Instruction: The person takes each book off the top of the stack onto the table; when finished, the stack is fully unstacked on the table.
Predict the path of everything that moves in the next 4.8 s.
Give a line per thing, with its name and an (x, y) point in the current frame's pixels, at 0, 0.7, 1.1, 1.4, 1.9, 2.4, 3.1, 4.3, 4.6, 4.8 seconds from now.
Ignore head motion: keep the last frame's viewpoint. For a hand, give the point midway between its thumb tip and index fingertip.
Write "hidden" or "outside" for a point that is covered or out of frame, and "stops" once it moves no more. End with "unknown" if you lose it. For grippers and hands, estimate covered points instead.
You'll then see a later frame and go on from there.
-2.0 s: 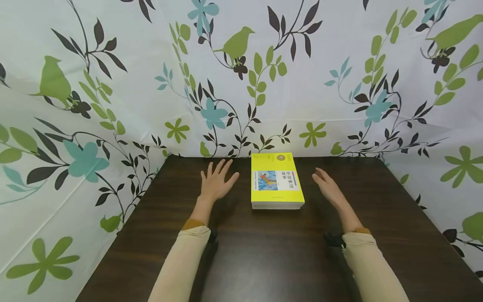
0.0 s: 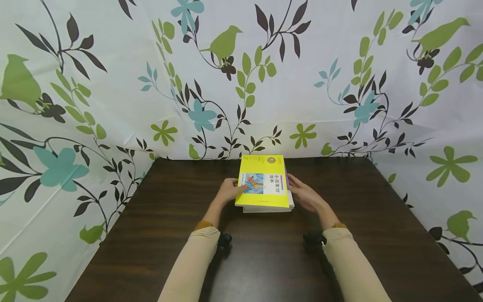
yellow book with blue picture: (263, 181) (248, 182) (235, 176) (219, 175) (202, 179) (191, 181) (176, 181) (174, 184) stops
left hand: (244, 187) (227, 183) (215, 176) (198, 176) (179, 181) (167, 183) (152, 183) (149, 176) (166, 164) (182, 160)

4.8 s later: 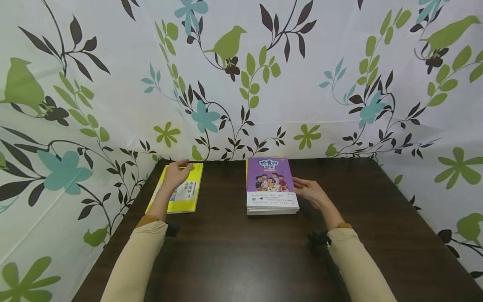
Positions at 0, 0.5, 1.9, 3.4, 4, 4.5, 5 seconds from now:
purple book: (272, 183) (272, 183) (271, 185) (254, 183) (242, 184) (230, 185) (220, 183)
left hand: (185, 162) (214, 171) (249, 188) (231, 184) (217, 188) (205, 188) (194, 187)

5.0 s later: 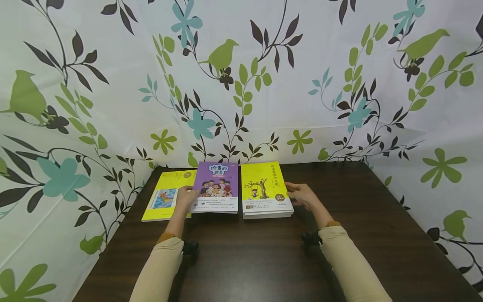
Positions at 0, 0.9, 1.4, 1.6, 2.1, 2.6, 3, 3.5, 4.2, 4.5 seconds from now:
yellow book with tree drawing: (265, 188) (265, 188) (265, 188) (265, 188) (265, 188) (265, 188) (268, 189) (269, 188) (277, 183) (280, 183)
left hand: (191, 192) (196, 200) (201, 193) (212, 184) (234, 194) (239, 197) stops
right hand: (286, 190) (285, 190) (286, 190) (286, 190) (285, 189) (287, 190) (285, 195) (291, 192) (298, 186) (301, 186)

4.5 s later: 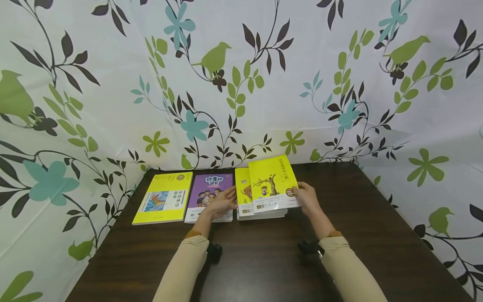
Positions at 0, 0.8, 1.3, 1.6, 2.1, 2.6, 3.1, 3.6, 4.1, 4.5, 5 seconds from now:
yellow book with tree drawing: (273, 183) (290, 179) (301, 181) (304, 183) (302, 188) stops
yellow book with brown bear: (244, 191) (244, 191) (244, 191) (244, 191) (244, 191) (244, 191) (244, 191) (244, 191) (263, 189) (264, 188) (268, 188)
right hand: (294, 187) (313, 185) (323, 187) (327, 189) (326, 194) (324, 200) (308, 190) (283, 193) (278, 197) (281, 195) (282, 191)

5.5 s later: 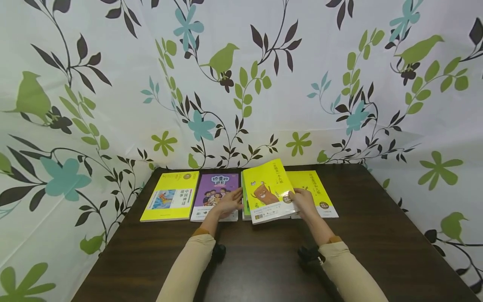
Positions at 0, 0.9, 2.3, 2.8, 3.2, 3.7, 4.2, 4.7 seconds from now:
yellow book with brown bear: (269, 191) (289, 186) (329, 191) (342, 192) (348, 193) (356, 194) (356, 189) (350, 190)
right hand: (291, 192) (314, 190) (356, 198) (371, 199) (380, 203) (388, 204) (389, 194) (380, 199)

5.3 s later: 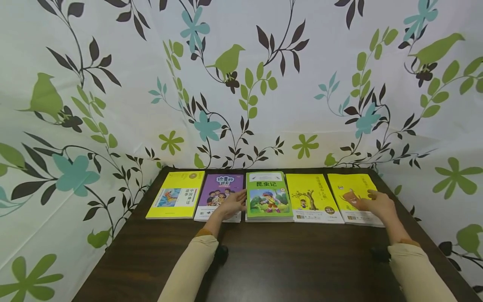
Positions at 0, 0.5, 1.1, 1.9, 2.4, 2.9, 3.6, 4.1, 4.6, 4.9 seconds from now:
green book: (269, 195) (269, 195) (269, 195) (269, 195) (268, 195) (266, 195) (265, 194) (264, 195) (261, 201) (254, 212)
left hand: (245, 200) (244, 201) (245, 201) (245, 201) (249, 200) (246, 199) (245, 198) (245, 199) (239, 205) (231, 211)
right hand: (370, 198) (341, 194) (308, 197) (288, 199) stops

